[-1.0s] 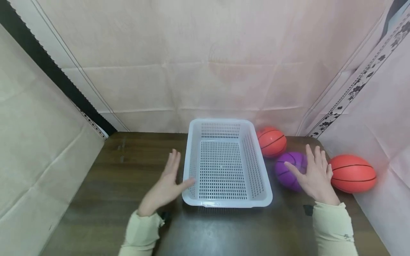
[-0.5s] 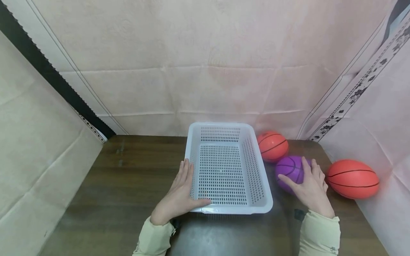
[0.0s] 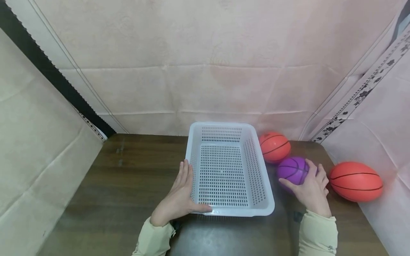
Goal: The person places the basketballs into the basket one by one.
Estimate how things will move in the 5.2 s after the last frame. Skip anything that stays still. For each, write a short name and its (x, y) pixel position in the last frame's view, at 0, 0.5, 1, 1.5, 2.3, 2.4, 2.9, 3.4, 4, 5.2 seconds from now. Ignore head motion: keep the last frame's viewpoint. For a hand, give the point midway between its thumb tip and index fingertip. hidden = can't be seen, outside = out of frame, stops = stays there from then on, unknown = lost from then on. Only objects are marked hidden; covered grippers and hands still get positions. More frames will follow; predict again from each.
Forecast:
purple basketball: (295, 175) (295, 174) (298, 176) (299, 174) (300, 171) (300, 171) (300, 168) (300, 167) stops
right hand: (294, 169) (294, 167) (298, 168) (300, 166) (303, 164) stops

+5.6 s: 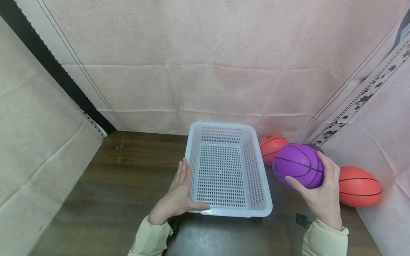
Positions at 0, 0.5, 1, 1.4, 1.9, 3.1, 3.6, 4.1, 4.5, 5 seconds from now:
purple basketball: (298, 166) (298, 167) (297, 167) (296, 167) (294, 168) (288, 169) (286, 170) (284, 170) (282, 171) (280, 171)
right hand: (302, 167) (302, 167) (301, 168) (300, 169) (298, 169) (290, 170) (288, 171) (285, 171) (283, 171) (281, 171)

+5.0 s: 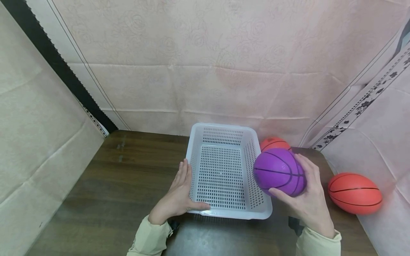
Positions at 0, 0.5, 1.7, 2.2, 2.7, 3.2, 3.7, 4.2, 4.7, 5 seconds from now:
purple basketball: (280, 174) (278, 173) (266, 175) (264, 175) (262, 176) (261, 176) (258, 178) (255, 179) (247, 181) (244, 182)
right hand: (281, 173) (280, 173) (267, 175) (265, 176) (263, 177) (261, 177) (258, 178) (254, 178) (247, 181) (242, 182)

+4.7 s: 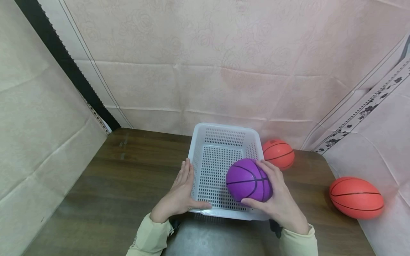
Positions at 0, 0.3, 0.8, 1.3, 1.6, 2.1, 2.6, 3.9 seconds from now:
purple basketball: (249, 181) (245, 183) (242, 184) (240, 187) (239, 187) stops
right hand: (249, 181) (244, 183) (240, 184) (237, 185) (235, 186) (233, 186) (232, 186) (265, 167)

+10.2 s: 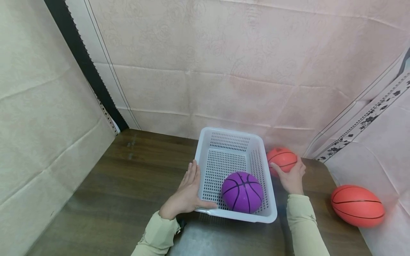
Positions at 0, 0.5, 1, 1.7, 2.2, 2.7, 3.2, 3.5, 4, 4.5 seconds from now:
orange basketball: (283, 162) (283, 163) (285, 164) (288, 163) (291, 163) (294, 165) (295, 168) (296, 170) (297, 174) (296, 179)
right hand: (284, 159) (286, 160) (288, 161) (293, 160) (296, 161) (299, 162) (302, 166) (303, 168) (304, 171) (301, 176)

